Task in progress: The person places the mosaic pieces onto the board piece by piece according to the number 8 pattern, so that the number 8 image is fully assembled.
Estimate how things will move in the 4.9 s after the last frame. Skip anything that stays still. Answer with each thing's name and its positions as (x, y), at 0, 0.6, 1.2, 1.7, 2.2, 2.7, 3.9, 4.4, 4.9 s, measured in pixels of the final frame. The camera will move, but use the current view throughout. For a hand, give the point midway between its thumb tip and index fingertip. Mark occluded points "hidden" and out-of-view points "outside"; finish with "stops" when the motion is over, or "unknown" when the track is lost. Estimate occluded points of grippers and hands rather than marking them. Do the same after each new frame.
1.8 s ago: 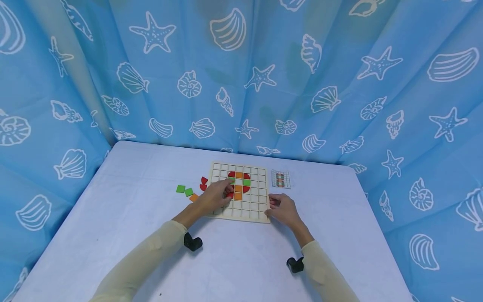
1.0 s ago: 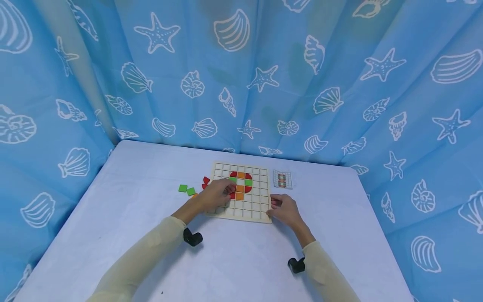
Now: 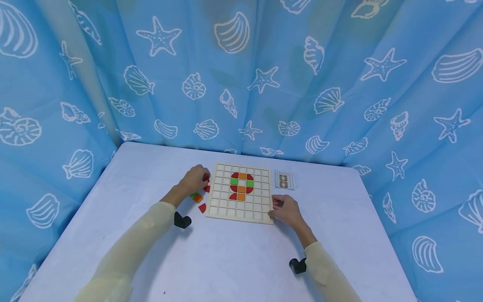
red quarter-circle tile: (207, 180) (207, 179) (207, 179) (222, 182) (240, 191) (250, 195) stops
left hand: (214, 179) (216, 178) (218, 179) (231, 182) (250, 193) (257, 197) stops

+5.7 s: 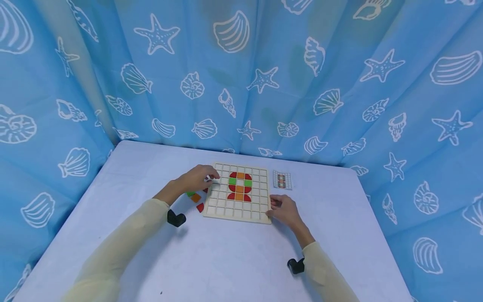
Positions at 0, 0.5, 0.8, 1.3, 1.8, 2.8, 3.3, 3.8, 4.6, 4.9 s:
green square tile: (182, 189) (182, 189) (182, 188) (182, 184) (180, 185) (180, 189) (204, 194) (224, 205) (231, 204) (231, 205)
left hand: (222, 180) (195, 186) (190, 188) (191, 184) (191, 185) (190, 188) (212, 194) (232, 203) (238, 203) (238, 203)

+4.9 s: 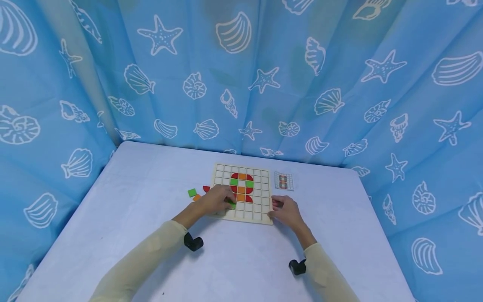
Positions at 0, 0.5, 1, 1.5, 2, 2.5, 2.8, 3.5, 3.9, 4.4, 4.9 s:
green square tile: (192, 193) (192, 193) (192, 193) (193, 192) (191, 188) (191, 187) (200, 187) (234, 200) (247, 206) stops
left hand: (239, 203) (239, 202) (218, 190) (200, 191) (198, 187) (199, 186) (208, 186) (241, 198) (252, 205) stops

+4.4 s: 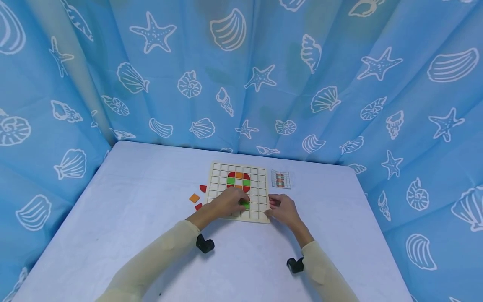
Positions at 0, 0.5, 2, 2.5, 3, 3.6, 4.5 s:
red quarter-circle tile: (203, 188) (203, 188) (203, 188) (203, 186) (197, 185) (196, 183) (216, 194)
left hand: (252, 204) (253, 203) (205, 189) (212, 187) (206, 188) (206, 186) (225, 195)

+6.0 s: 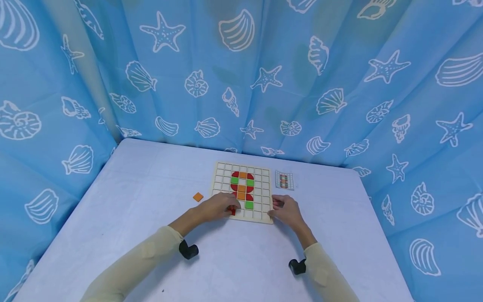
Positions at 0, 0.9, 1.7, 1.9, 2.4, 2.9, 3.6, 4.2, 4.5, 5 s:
orange square tile: (198, 197) hidden (196, 193) (199, 194) (207, 196) (229, 203) (241, 210) stops
left hand: (241, 209) (220, 194) (207, 194) (209, 195) (217, 196) (238, 205) (249, 210) (249, 211) (249, 211) (245, 208)

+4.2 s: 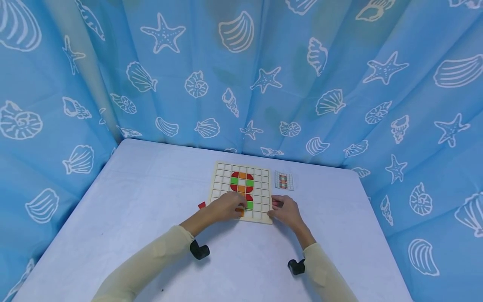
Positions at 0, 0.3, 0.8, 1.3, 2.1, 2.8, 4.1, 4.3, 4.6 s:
red quarter-circle tile: (202, 206) (202, 206) (202, 206) (200, 204) (197, 201) (194, 198) (189, 200) stops
left hand: (249, 211) (249, 211) (245, 208) (215, 202) (206, 202) (204, 198) (199, 200) stops

